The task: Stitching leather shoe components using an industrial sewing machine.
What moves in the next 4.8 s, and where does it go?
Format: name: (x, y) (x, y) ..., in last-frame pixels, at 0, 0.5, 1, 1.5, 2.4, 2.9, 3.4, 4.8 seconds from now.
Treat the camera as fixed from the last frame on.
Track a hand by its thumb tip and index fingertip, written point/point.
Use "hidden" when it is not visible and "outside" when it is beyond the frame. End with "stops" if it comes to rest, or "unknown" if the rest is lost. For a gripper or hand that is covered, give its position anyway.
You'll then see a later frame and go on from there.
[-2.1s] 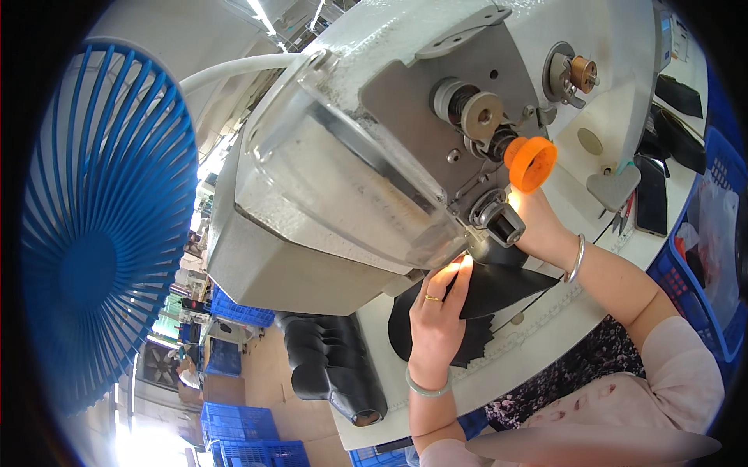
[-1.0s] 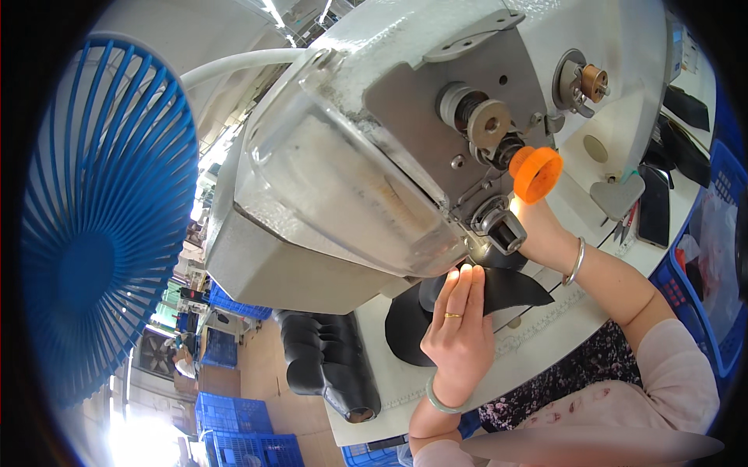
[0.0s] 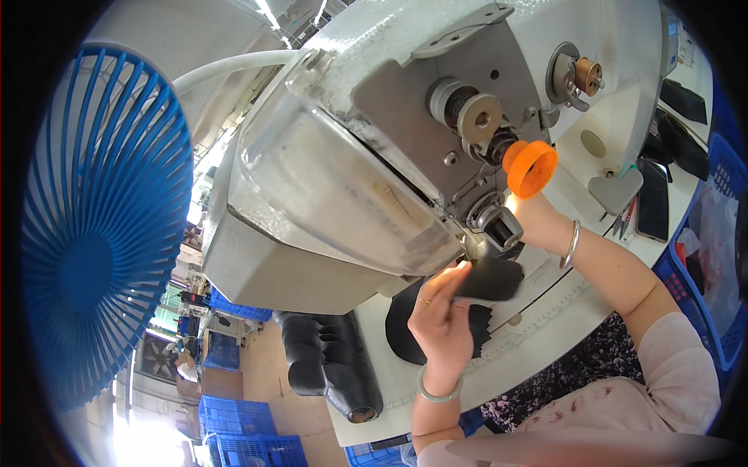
black leather shoe upper: (491, 279) (507, 274) (502, 272) (493, 278) (500, 272) (492, 267) (501, 263) (488, 257)
left hand: (467, 298)/(464, 267) (472, 298)/(480, 264) (463, 298)/(474, 263) (452, 293)/(467, 264) (466, 296)/(476, 262) (454, 296)/(467, 261) (467, 295)/(478, 266) (459, 283)/(470, 267)
right hand: (482, 201)/(490, 194) (483, 200)/(489, 193) (482, 198)/(486, 189) (483, 194)/(500, 192) (497, 231)/(519, 231) (504, 251)/(525, 254) (505, 251)/(531, 271) (494, 256)/(515, 257)

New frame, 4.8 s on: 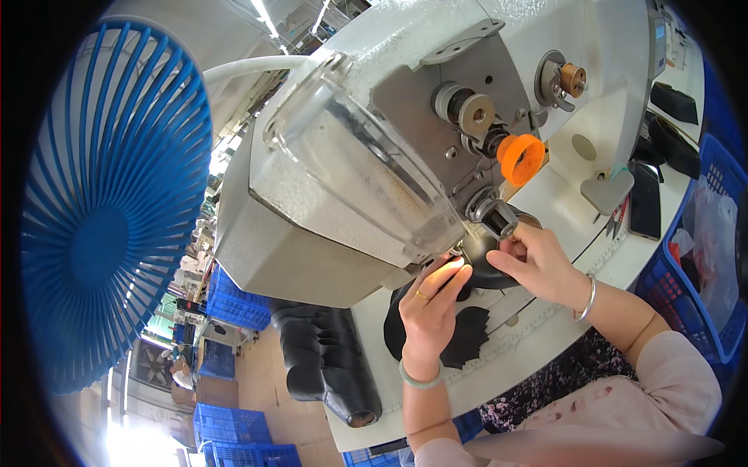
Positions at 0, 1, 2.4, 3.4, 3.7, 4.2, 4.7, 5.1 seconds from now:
black leather shoe upper: (484, 259) (487, 273) (496, 262) (485, 260) (484, 257) (484, 251) (467, 269) (463, 281)
left hand: (456, 285)/(467, 268) (454, 275)/(461, 264) (448, 283)/(459, 264) (453, 280)/(464, 266) (453, 279)/(464, 265) (452, 279)/(463, 264) (449, 274)/(461, 260) (445, 266)/(451, 262)
right hand: (490, 258)/(510, 258) (487, 250)/(499, 219) (475, 239)/(479, 219) (504, 254)/(486, 246) (504, 247)/(485, 245) (499, 239)/(485, 238) (495, 231)/(485, 233) (488, 230)/(477, 228)

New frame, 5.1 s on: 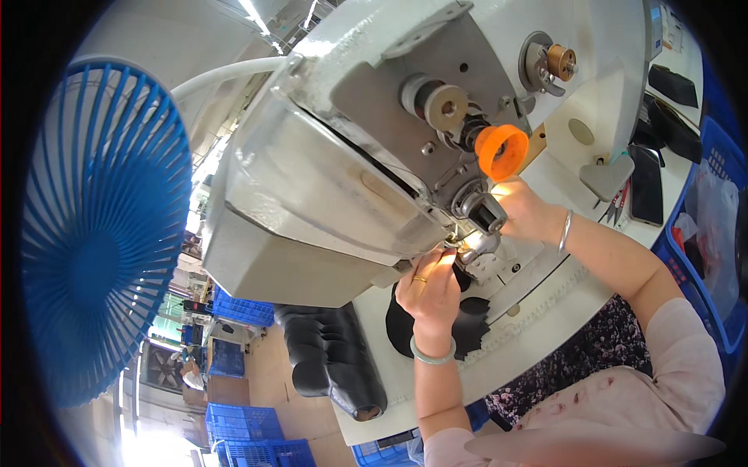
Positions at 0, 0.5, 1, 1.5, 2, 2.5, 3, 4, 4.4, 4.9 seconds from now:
black leather shoe upper: (460, 273) (459, 278) (522, 261) (529, 289) (543, 305) (546, 329) (543, 336) (510, 328) (508, 329) (351, 396)
red thread snips: (617, 203) (617, 203) (617, 203) (617, 203) (572, 252) (518, 299) (510, 310) (593, 218) stops
left hand: (442, 259)/(448, 255) (438, 267)/(446, 260) (510, 330)/(500, 298) (489, 326)/(490, 306) (505, 335)/(505, 324) (511, 328)/(511, 323) (503, 326)/(511, 314) (489, 346)/(470, 328) (486, 349)/(469, 338) (328, 414)/(333, 419)
right hand: (485, 221)/(472, 220) (501, 247)/(481, 200) (548, 349)/(544, 341) (606, 235)/(599, 211) (601, 221)/(594, 212) (512, 293)/(529, 296) (515, 311)/(536, 308) (550, 338)/(532, 319) (551, 340)/(531, 318) (557, 331)/(544, 324)

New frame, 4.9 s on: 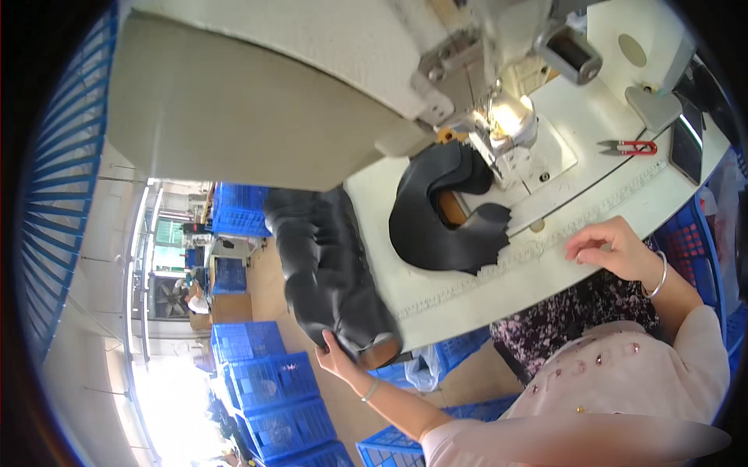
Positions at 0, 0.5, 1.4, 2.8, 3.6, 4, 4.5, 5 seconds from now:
black leather heel section with tan lining: (705, 91) (705, 91) hidden (542, 127) (540, 135) (540, 128) stops
U-shaped black leather vamp: (414, 222) (414, 222) (414, 222) (437, 241) (515, 234) (530, 232) (530, 230) (534, 240)
left hand: (324, 330)/(329, 335) (297, 323)/(295, 319) (402, 271)/(397, 264) (448, 187)/(430, 159) (508, 195)/(491, 151) (512, 190)/(496, 150) (506, 186)/(493, 150) (474, 191)/(485, 148)
right hand: (581, 260)/(568, 249) (666, 153)/(665, 153) unknown

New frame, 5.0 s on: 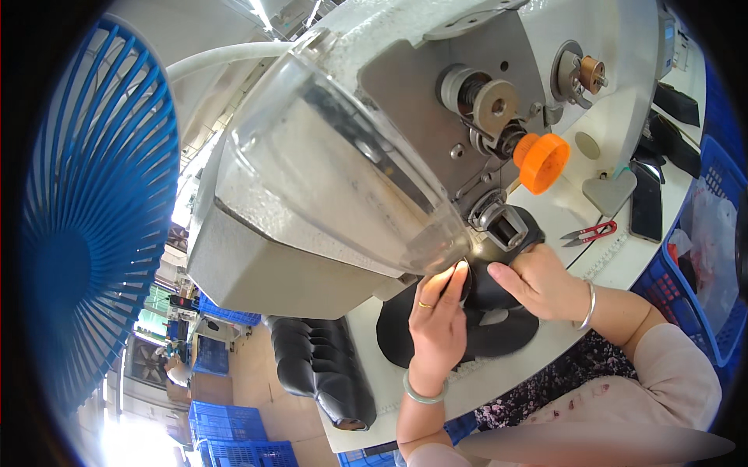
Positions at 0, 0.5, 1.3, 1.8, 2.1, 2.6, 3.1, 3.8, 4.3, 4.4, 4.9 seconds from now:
black leather heel section with tan lining: (498, 257) (494, 271) (486, 266) (483, 273) (480, 273) (480, 274) (484, 276) (488, 269) (487, 266) (499, 265) (497, 262)
U-shaped black leather vamp: (505, 336) (511, 353) (513, 339) (512, 334) (511, 325) (504, 351) (510, 330) (509, 312) (505, 305) (475, 305) (497, 330)
left hand: (451, 302)/(459, 267) (442, 301)/(462, 272) (441, 301)/(457, 272) (443, 297)/(461, 271) (444, 295)/(458, 268) (447, 298)/(450, 269) (454, 296)/(456, 267) (473, 289)/(456, 263) (450, 294)/(440, 279) (440, 302)/(438, 291) (517, 293)/(505, 266)
right hand: (490, 279)/(509, 282) (489, 274)/(508, 312) (485, 266)/(503, 294) (482, 260)/(502, 288) (481, 256)/(506, 279) (490, 267)/(502, 220) (489, 258)/(500, 219) (496, 258)/(488, 212) (522, 271)/(513, 234) (529, 271)/(520, 235) (508, 261)/(508, 230)

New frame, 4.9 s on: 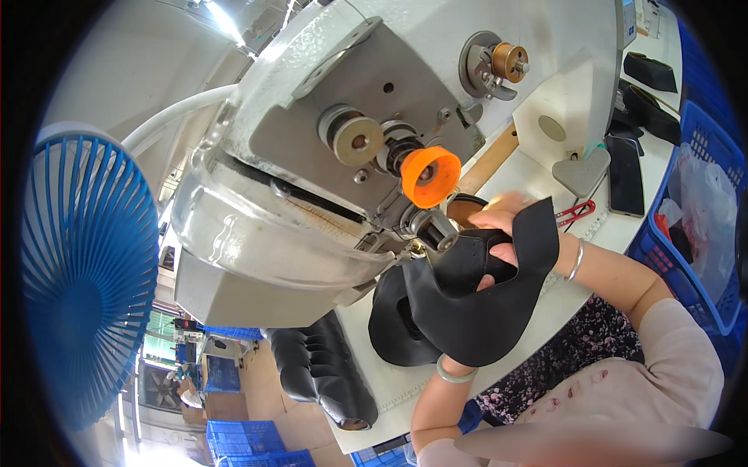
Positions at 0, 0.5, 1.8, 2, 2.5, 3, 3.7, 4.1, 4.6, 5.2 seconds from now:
black leather heel section with tan lining: (473, 255) (472, 257) (486, 258) (483, 258) (481, 246) (478, 244) (495, 239) stops
U-shaped black leather vamp: (485, 321) (494, 317) (500, 317) (501, 317) (508, 296) (500, 286) (499, 304) (503, 299) (493, 296) (493, 301)
left hand: (498, 283)/(485, 257) (432, 337)/(452, 301) (440, 306)/(438, 269) (437, 307)/(438, 269) (429, 308)/(439, 266) (422, 307)/(434, 267) (451, 303)/(442, 272) (442, 308)/(445, 270) (451, 297)/(439, 263) (453, 305)/(443, 270)
right hand: (480, 253)/(476, 223) (467, 253)/(470, 236) (467, 239)/(475, 230) (465, 238)/(476, 230) (459, 219)/(482, 214) (454, 220)/(479, 212) (448, 214)/(467, 212) (447, 214)/(469, 212) (449, 209)/(465, 205) (450, 208)/(468, 204)

